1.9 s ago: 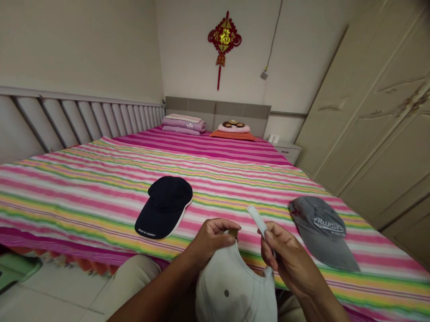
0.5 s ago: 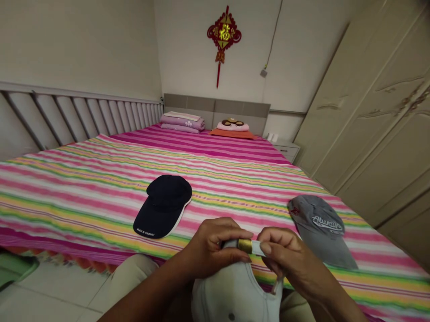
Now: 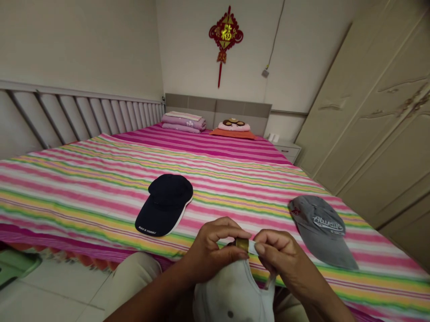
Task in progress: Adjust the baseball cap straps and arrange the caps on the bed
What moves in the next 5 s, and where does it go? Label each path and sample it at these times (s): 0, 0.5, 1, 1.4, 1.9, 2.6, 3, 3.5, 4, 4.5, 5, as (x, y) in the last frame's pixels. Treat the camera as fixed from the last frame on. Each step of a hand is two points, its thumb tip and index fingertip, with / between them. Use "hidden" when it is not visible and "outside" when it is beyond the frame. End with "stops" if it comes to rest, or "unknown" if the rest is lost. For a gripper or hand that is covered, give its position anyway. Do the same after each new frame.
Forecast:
white cap with polo player logo: (232, 293) (232, 294) (231, 294) (230, 293) (229, 292) (228, 292) (227, 291) (226, 291) (226, 293) stops
left hand: (249, 257)/(254, 237) (248, 259)/(252, 239) (247, 257)/(253, 239) (240, 251)/(247, 240) (238, 248)/(242, 238) (243, 250)/(242, 239) (236, 236)/(239, 242) (238, 245)/(235, 241) (235, 243)/(233, 239) (232, 235)/(235, 238) (225, 245)/(223, 247)
right hand: (254, 244)/(258, 258) (250, 245)/(255, 259) (247, 245)/(253, 259) (249, 246)/(255, 256) (248, 245)/(251, 258) (244, 245)/(249, 255) (244, 242)/(248, 251) (243, 244)/(247, 253) (238, 242)/(243, 252) (240, 242)/(246, 252) (251, 246)/(241, 258)

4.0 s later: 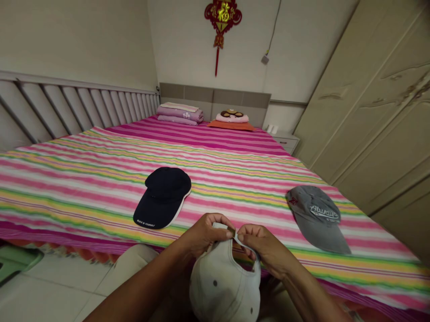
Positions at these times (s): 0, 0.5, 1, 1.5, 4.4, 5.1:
white cap with polo player logo: (224, 282) (224, 284) (222, 283) (233, 261) (244, 252) (239, 249)
left hand: (233, 234)/(231, 229) (231, 227)/(234, 229) (223, 236)/(222, 238) (224, 210)/(222, 214) (226, 218)/(229, 224) unknown
right hand: (236, 233)/(241, 242) (238, 233)/(244, 242) (249, 236)/(240, 248) (257, 226)/(253, 225) unknown

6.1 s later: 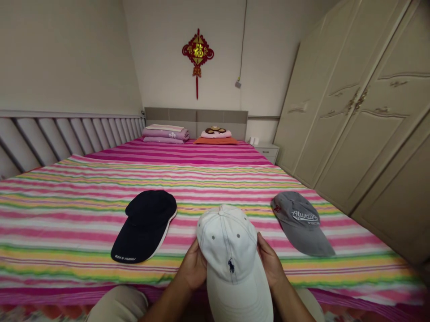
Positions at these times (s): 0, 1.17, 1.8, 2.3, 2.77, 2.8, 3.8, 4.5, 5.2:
white cap with polo player logo: (232, 259) (259, 217) (258, 216) (257, 220) stops
dark navy baseball cap: (145, 224) (145, 224) (145, 224) (148, 225) (148, 224) (148, 225) (153, 217) (205, 249) (206, 264)
left hand: (207, 234)/(217, 235) (242, 199)/(246, 202) (233, 214)/(232, 212) (130, 244)/(121, 245) (129, 244)/(115, 257) (129, 244)/(115, 258) (129, 237)/(124, 234) (176, 279)/(186, 247) (177, 265)/(184, 242)
right hand: (252, 233)/(241, 231) (273, 207)/(269, 208) (260, 251)/(262, 237) (247, 271)/(245, 253) unknown

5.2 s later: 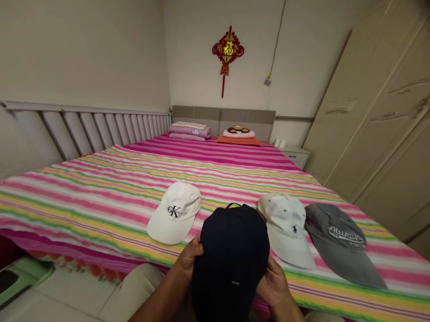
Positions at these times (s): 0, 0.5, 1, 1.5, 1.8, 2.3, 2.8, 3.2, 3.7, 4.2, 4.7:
dark navy baseball cap: (231, 260) (237, 265) (237, 278) (235, 288) (233, 293) (230, 298) (229, 303) (230, 309) (232, 313) (231, 315) (228, 319)
left hand: (208, 255)/(214, 235) (204, 230)/(208, 223) (209, 231)/(213, 232) (214, 239)/(219, 237) (217, 245)/(221, 236) (222, 245)/(224, 243) (226, 253)/(228, 248) (235, 261)/(236, 252) (228, 256)/(229, 250) (225, 255)/(226, 249) (225, 258)/(225, 251)
right hand: (263, 251)/(254, 245) (268, 267)/(262, 256) (268, 269)/(263, 252) (270, 268)/(262, 260) (272, 271)/(265, 273) (266, 245)/(255, 254) (240, 259)/(246, 263) (236, 250)/(247, 265) (245, 248)/(244, 264) (239, 259)/(244, 273) (237, 263)/(242, 274)

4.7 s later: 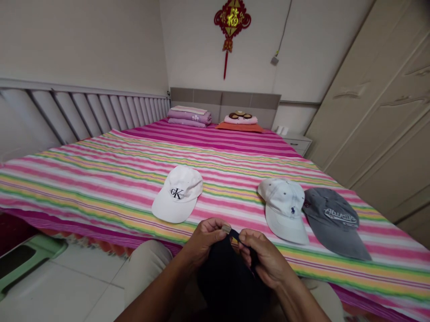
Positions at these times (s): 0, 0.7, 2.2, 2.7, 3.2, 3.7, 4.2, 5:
left hand: (227, 233)/(227, 228) (227, 236)/(227, 228) (221, 233)/(223, 229) (223, 235)/(223, 230) (225, 237)/(225, 230) (227, 239)/(228, 234) (231, 243)/(231, 236) (225, 236)/(223, 238)
right hand: (238, 237)/(243, 246) (233, 235)/(236, 246) (233, 234)/(234, 242) (231, 233)/(235, 245) (230, 234)/(234, 243) (232, 237)/(237, 235) (231, 236)/(240, 237) (238, 232)/(235, 244)

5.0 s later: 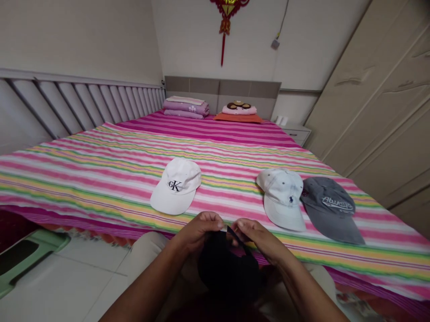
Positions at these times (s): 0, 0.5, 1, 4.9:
right hand: (237, 221)/(234, 233) (246, 224)/(249, 238) (248, 222)/(253, 237) unknown

